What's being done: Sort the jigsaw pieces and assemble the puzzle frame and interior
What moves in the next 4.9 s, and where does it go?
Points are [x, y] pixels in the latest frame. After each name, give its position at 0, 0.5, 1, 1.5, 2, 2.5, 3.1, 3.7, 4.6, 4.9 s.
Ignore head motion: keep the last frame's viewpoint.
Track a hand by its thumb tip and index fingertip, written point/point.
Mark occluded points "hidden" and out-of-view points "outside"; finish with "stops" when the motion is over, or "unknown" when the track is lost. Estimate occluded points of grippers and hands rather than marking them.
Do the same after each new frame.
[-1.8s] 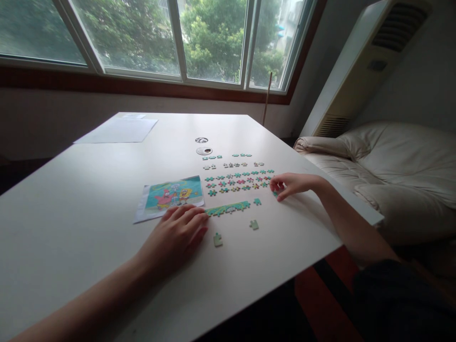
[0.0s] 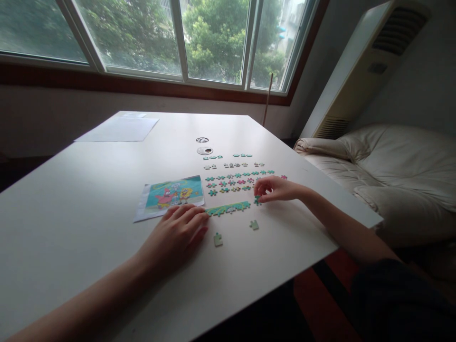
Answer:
left hand: [204, 228]/[210, 220] [204, 228]/[210, 220] [205, 227]/[211, 220] [204, 228]/[210, 220] [205, 227]/[210, 220] [204, 228]/[209, 220] [193, 222]/[202, 216] [197, 225]/[209, 215] [199, 229]/[210, 219] [206, 265]/[222, 245]
right hand: [259, 203]/[257, 197] [254, 204]/[251, 201] [254, 202]/[253, 202] [261, 208]/[259, 201] [260, 209]/[257, 200] [255, 202]/[255, 199] [260, 208]/[257, 199] [261, 204]/[259, 198] [271, 187]/[271, 186] [262, 227]/[258, 218]

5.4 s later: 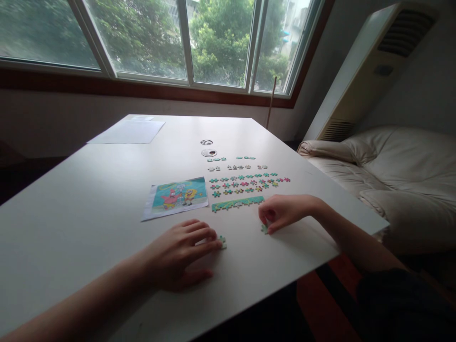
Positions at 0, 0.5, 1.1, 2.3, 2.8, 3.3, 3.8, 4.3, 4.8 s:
teal puzzle edge piece: [253, 159] [253, 159] [253, 159] [253, 159] [253, 159] [254, 157] [248, 216] [252, 222] [252, 222]
left hand: [209, 272]/[226, 249] [210, 263]/[223, 242] [204, 227]/[213, 212] [209, 223]/[211, 208] [203, 225]/[210, 217] [204, 225]/[211, 215] [204, 225]/[210, 216] [204, 224]/[209, 219] [202, 225]/[209, 222]
right hand: [271, 235]/[267, 226] [272, 225]/[269, 219] [271, 204]/[263, 203] [269, 176]/[266, 177] [254, 160]/[253, 157] [252, 163]/[254, 160] [253, 219]/[251, 215] [253, 197]/[253, 196] [251, 161]/[249, 156]

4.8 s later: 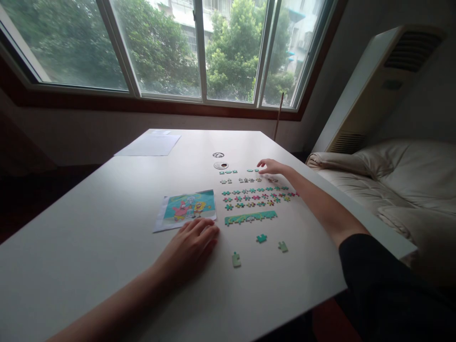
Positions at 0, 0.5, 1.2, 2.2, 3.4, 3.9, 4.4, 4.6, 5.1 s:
teal puzzle edge piece: [257, 170] [258, 171] [271, 227] [274, 230] [281, 224] [282, 233] [282, 239] stops
left hand: [212, 239]/[219, 236] [212, 239]/[219, 236] [213, 238]/[220, 233] [218, 267]/[231, 257] [248, 290]/[264, 286] [294, 295]/[296, 274] stops
right hand: [260, 174]/[258, 169] [257, 176]/[258, 171] [274, 230]/[268, 225] [266, 244]/[263, 238] [283, 222]/[279, 220] [284, 231]/[280, 228] [284, 234]/[279, 234] [283, 238]/[276, 233] [276, 229]/[278, 227]

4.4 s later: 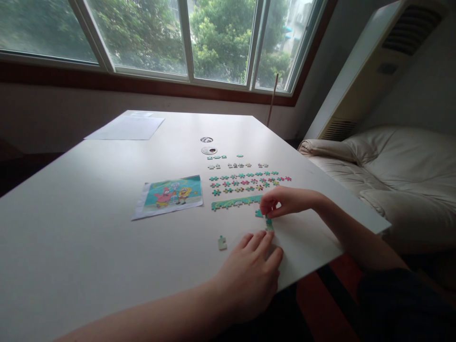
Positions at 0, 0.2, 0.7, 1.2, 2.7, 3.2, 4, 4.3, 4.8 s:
right hand: [270, 217]/[266, 217] [269, 221]/[263, 216] [263, 213]/[265, 210] [261, 215]/[256, 212] [267, 215]/[263, 210] [265, 217]/[264, 214] [263, 202]/[261, 199] stops

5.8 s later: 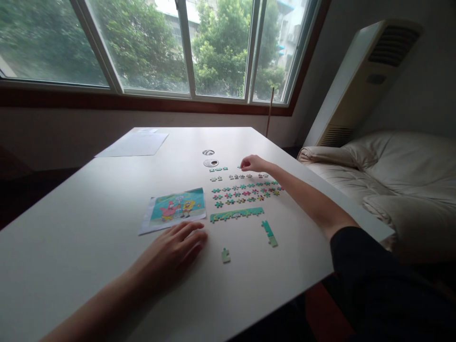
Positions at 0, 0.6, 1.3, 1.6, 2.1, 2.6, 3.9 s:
teal puzzle edge piece: [240, 167] [239, 169] [240, 169] [233, 187] [239, 237] stops
right hand: [242, 171]/[242, 169] [237, 172]/[239, 170] [240, 174]/[241, 170] [235, 189]/[235, 186] [245, 237]/[243, 237] [233, 182]/[232, 180] [228, 174]/[226, 170]

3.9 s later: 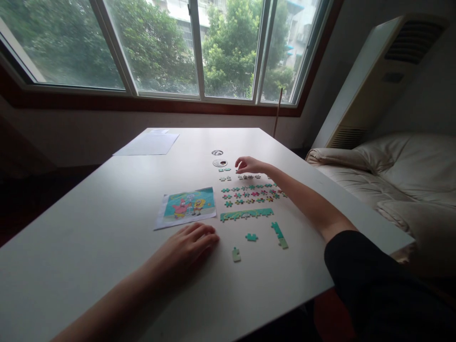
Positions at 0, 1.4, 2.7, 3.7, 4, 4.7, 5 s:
pale green puzzle corner piece: [237, 255] [236, 254] hidden [239, 252] [239, 252] [246, 256] [246, 257]
teal puzzle edge piece: [252, 237] [252, 237] [252, 237] [252, 241] [253, 243] [242, 237] [242, 238]
teal puzzle edge piece: [237, 169] [262, 228] [240, 248] [238, 243] [238, 243] [245, 247] [245, 247]
left hand: [209, 246]/[219, 244] [220, 281]/[233, 253] unknown
right hand: [237, 174]/[235, 170] [265, 234]/[264, 226] [243, 243]/[240, 245] [255, 249]/[252, 242] [258, 249]/[250, 244] [243, 237]/[240, 232] [244, 237]/[240, 234]

